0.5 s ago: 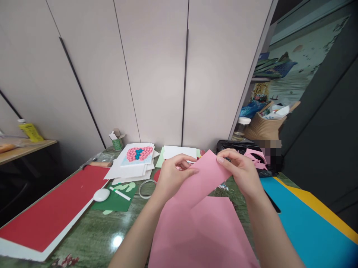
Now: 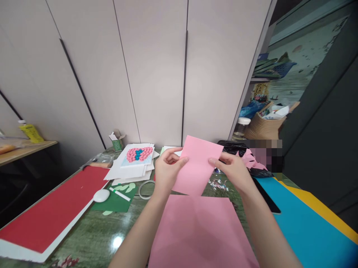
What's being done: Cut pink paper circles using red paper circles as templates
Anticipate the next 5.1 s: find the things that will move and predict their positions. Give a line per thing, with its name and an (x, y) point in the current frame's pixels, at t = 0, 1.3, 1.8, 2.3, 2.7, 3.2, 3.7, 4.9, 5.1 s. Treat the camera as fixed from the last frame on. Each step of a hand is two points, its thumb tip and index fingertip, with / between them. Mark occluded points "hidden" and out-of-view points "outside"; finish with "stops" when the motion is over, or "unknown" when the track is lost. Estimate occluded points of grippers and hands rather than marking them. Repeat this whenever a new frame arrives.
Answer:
folded pink paper: (197, 166) (198, 167) (198, 172) (200, 182) (201, 188) (201, 189) (199, 189) (192, 162) (192, 163)
left hand: (188, 158)/(182, 150) (190, 160)/(186, 150) (191, 163)/(190, 153) (197, 172)/(199, 163) (199, 175)/(202, 167) (200, 177)/(202, 169) (198, 176)/(201, 168) (181, 155)/(176, 146) (180, 155)/(175, 147)
right hand: (211, 160)/(209, 159) (221, 153)/(226, 163) (219, 155)/(218, 158) (215, 161)/(212, 164) (214, 162)/(211, 168) (213, 161)/(209, 165) (212, 162)/(208, 164) (205, 162)/(205, 166) (205, 161)/(209, 168)

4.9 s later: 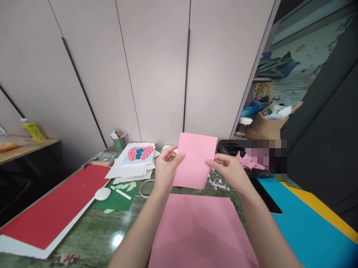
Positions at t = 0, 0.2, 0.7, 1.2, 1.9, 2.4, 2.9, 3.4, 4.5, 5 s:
folded pink paper: (195, 161) (195, 162) (195, 162) (196, 161) (194, 160) (193, 160) (193, 159) (192, 156) (194, 152) (194, 152)
left hand: (184, 154)/(179, 145) (183, 154)/(178, 146) (183, 154)/(178, 146) (183, 154)/(179, 146) (182, 153)/(177, 146) (181, 153)/(175, 144) (180, 153)/(172, 143) (179, 152)/(168, 154) (185, 156)/(182, 146) (185, 158)/(181, 145)

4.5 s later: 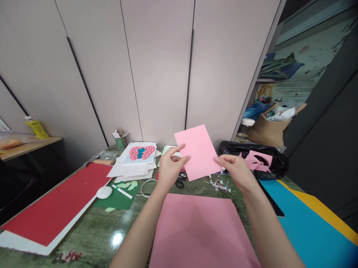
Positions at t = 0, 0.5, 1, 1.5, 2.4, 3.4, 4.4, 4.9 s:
folded pink paper: (197, 153) (198, 153) (198, 153) (197, 152) (195, 150) (195, 146) (205, 159) (212, 168)
left hand: (189, 156)/(185, 146) (189, 158)/(185, 145) (190, 160)/(185, 144) (190, 161)/(186, 144) (190, 159)/(191, 151) (193, 161)/(196, 148) (202, 171)/(208, 157) (208, 176)/(214, 159)
right hand: (216, 159)/(216, 167) (216, 158)/(217, 166) (216, 158)/(217, 166) (217, 159)/(219, 169) (215, 161)/(214, 167) (216, 161)/(217, 165) (225, 153)/(226, 165) (230, 157)/(238, 173)

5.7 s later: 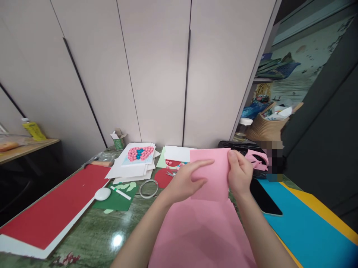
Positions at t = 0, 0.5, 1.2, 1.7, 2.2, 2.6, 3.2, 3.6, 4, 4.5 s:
folded pink paper: (210, 174) (211, 175) (183, 156) (139, 137) (145, 141) (182, 162) (207, 172) (196, 162) (200, 165) (200, 165)
red paper circle: (164, 178) (164, 178) (164, 178) (164, 178) (173, 183) (219, 167) (211, 173) (200, 162) (202, 166) (202, 166)
left hand: (205, 180)/(214, 161) (207, 182)/(217, 162) (178, 163)/(187, 156) (142, 145)/(141, 138) (147, 149)/(147, 139) (178, 163)/(169, 135) (208, 171)/(208, 163) (190, 159)/(193, 154) (201, 168)/(202, 158) (202, 168)/(203, 159)
right hand: (231, 152)/(231, 165) (234, 153)/(229, 161) (215, 155)/(206, 157) (171, 190)/(164, 188) (183, 174)/(180, 174) (229, 154)/(233, 148) (221, 159)/(221, 154) (209, 166)/(208, 167) (211, 169)/(220, 175) (216, 166)/(216, 171)

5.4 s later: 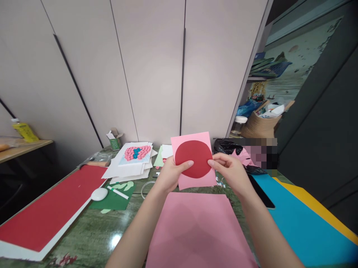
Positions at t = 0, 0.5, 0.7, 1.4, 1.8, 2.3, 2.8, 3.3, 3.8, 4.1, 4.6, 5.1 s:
left hand: (193, 161)/(195, 154) (193, 161)/(195, 153) (193, 160)/(195, 153) (181, 151)/(191, 149) (177, 149)/(188, 145) (191, 160)/(195, 154) stops

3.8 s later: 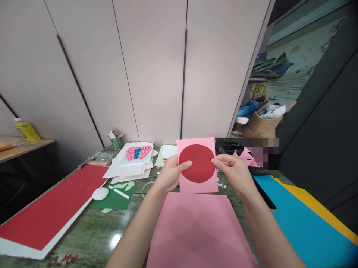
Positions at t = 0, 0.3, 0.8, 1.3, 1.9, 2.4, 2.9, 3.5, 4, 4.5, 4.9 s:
folded pink paper: (197, 165) (198, 165) (197, 166) (197, 165) (198, 165) (195, 164) (196, 164) (193, 161) (156, 147) (165, 152) (181, 156)
red paper circle: (197, 164) (198, 164) (197, 164) (197, 164) (198, 163) (195, 163) (196, 163) (193, 161) (157, 147) (165, 152) (182, 156)
black-handled scissors: hidden hidden hidden hidden hidden hidden hidden hidden (170, 180) (192, 175) (223, 168)
left hand: (193, 162)/(197, 158) (193, 162)/(197, 157) (193, 162)/(198, 156) (192, 162)/(197, 156) (190, 159)/(195, 156) (194, 161)/(195, 158) (194, 162)/(196, 157) (191, 160)/(193, 156) (155, 148)/(157, 142) (162, 152)/(165, 147) (178, 155)/(180, 149)
right hand: (213, 160)/(210, 162) (213, 160)/(210, 162) (213, 160)/(210, 162) (212, 160)/(210, 163) (213, 160)/(211, 163) (217, 156)/(207, 159) (212, 162)/(211, 163) (208, 164)/(208, 168) (180, 173)/(179, 173) unknown

